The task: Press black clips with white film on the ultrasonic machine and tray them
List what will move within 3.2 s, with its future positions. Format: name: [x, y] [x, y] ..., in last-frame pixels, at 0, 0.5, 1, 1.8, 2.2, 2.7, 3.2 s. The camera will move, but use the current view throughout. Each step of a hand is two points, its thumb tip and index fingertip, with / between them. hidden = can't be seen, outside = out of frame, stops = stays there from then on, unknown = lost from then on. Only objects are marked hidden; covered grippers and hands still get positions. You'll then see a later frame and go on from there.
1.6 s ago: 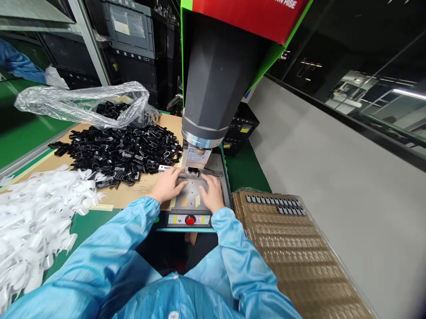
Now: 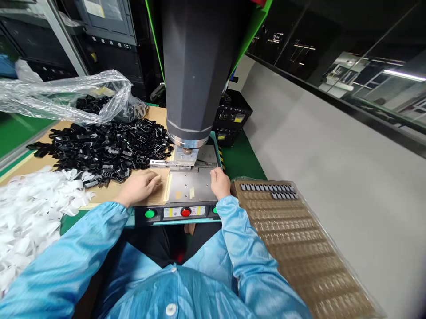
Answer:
black plastic clip: hidden [184, 164] [183, 162] [180, 199] [178, 201] [176, 204] [178, 206]
black plastic clip: hidden [190, 164] [191, 162] [186, 200] [186, 198] [187, 204] [190, 205]
left hand: [159, 179]/[156, 182] [182, 167]/[176, 157] [187, 163]/[185, 160] [181, 206]/[180, 196] [179, 205]/[177, 198] [175, 204]/[181, 196] [175, 206]/[178, 198]
right hand: [212, 171]/[210, 175] [191, 167]/[196, 154] [187, 163]/[188, 161] [184, 204]/[186, 195] [186, 203]/[190, 195] [189, 202]/[188, 194] [186, 212]/[188, 199]

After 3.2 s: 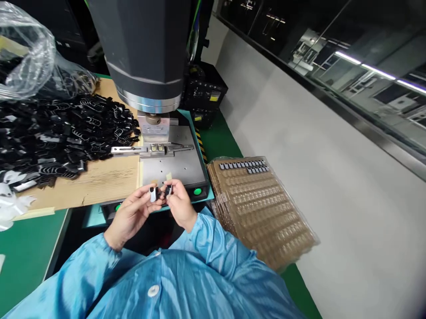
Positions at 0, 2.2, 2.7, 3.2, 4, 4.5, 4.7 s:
black plastic clip: [154, 193] hidden hidden hidden [241, 169] stops
black plastic clip: [168, 191] hidden hidden hidden [245, 169] stops
right hand: [164, 198]/[166, 184] [250, 174]/[252, 170] [243, 174]/[244, 169] [237, 169]/[236, 164] [130, 197]/[123, 197] [99, 202]/[85, 198] [48, 219]/[28, 199]

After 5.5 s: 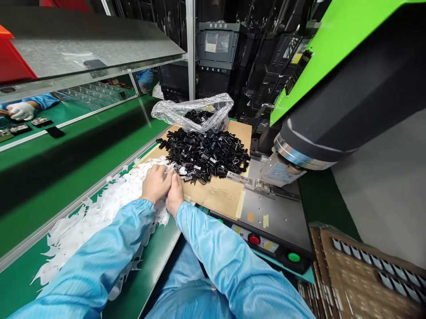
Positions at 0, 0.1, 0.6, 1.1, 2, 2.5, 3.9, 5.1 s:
handful of white film pieces: [167, 173] [168, 172] [175, 169] [248, 190] [254, 206] [256, 205] stops
handful of white film pieces: hidden hidden hidden hidden hidden hidden [167, 171] [164, 160]
left hand: [172, 171]/[169, 172] [171, 169]/[169, 173] [182, 169]/[177, 173] [257, 193]/[252, 195] [257, 202]/[251, 189] [261, 218]/[258, 196] [167, 167]/[162, 167] [165, 158]/[161, 164]
right hand: [175, 172]/[170, 169] [175, 172]/[169, 170] [187, 173]/[181, 169] [260, 200]/[252, 191] [274, 210]/[278, 201] [271, 216]/[270, 201] [164, 180]/[173, 171] [165, 165]/[166, 159]

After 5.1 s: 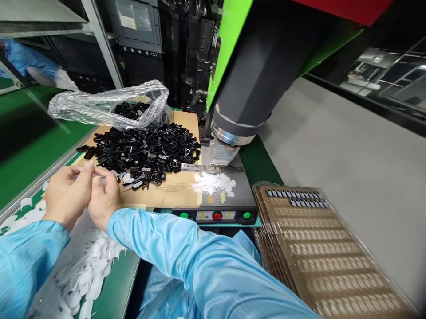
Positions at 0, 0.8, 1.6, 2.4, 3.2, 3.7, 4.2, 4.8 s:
handful of white film pieces: [94, 171] [169, 157] [209, 180] [210, 185] [214, 185] [213, 185] stops
left hand: [94, 168]/[90, 176] [170, 156]/[168, 160] [205, 174]/[203, 177] [214, 203]/[209, 181] [221, 198]/[219, 181] [217, 193]/[211, 177] [213, 199]/[203, 176] [206, 201]/[200, 185]
right hand: [96, 176]/[95, 169] [180, 166]/[173, 157] [214, 184]/[208, 178] [222, 182]/[220, 176] [223, 192]/[227, 176] [222, 189]/[225, 179] [219, 194]/[221, 177] [234, 195]/[236, 181]

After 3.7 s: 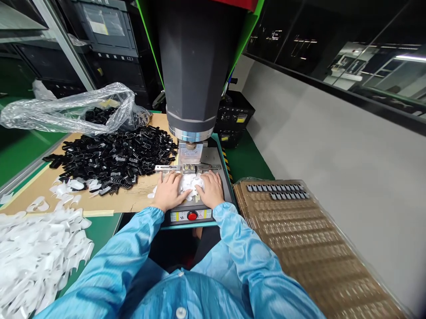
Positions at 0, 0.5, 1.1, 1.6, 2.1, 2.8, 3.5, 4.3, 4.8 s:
white film piece: hidden hidden hidden hidden hidden [178, 190] [180, 168] hidden hidden
white film piece: hidden hidden hidden hidden hidden [213, 186] [200, 169] hidden hidden
left hand: [190, 190]/[184, 175] [186, 197]/[176, 175] [178, 200]/[172, 184] [178, 195]/[177, 190] [171, 195]/[176, 192] [179, 197]/[178, 195] [178, 170]/[180, 171] [189, 174]/[189, 169] [162, 177]/[162, 171]
right hand: [196, 186]/[199, 176] [193, 192]/[194, 175] [208, 191]/[210, 177] [212, 190]/[210, 179] [210, 186]/[208, 186] [214, 185]/[212, 182] [202, 172]/[202, 172] [196, 175]/[191, 168] [194, 176]/[190, 168]

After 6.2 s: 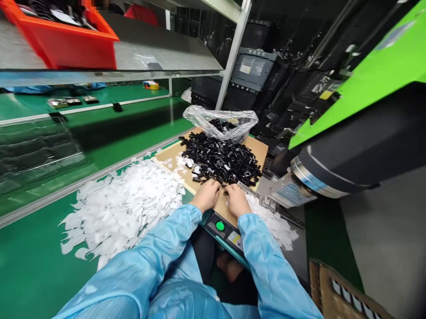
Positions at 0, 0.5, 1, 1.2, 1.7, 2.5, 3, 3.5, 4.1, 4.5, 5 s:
black plastic clip: [220, 186] [223, 186] [220, 199] [219, 198] [234, 198] [266, 204] hidden hidden [262, 206] hidden hidden
black plastic clip: [226, 191] [243, 188] [295, 255] [300, 259] [297, 263] [271, 207] hidden hidden [267, 210] hidden hidden
left hand: [217, 190]/[219, 189] [222, 191]/[223, 188] [218, 200]/[219, 201] [218, 201]/[218, 200] [234, 200]/[233, 197] [264, 208]/[266, 204] [228, 222]/[229, 195] [216, 225]/[224, 201] [221, 225]/[223, 201] [246, 229]/[241, 197] [248, 215]/[243, 193]
right hand: [228, 196]/[222, 191] [242, 193]/[241, 184] [296, 257]/[290, 246] [299, 263]/[299, 251] [300, 267]/[295, 256] [272, 213]/[270, 203] unknown

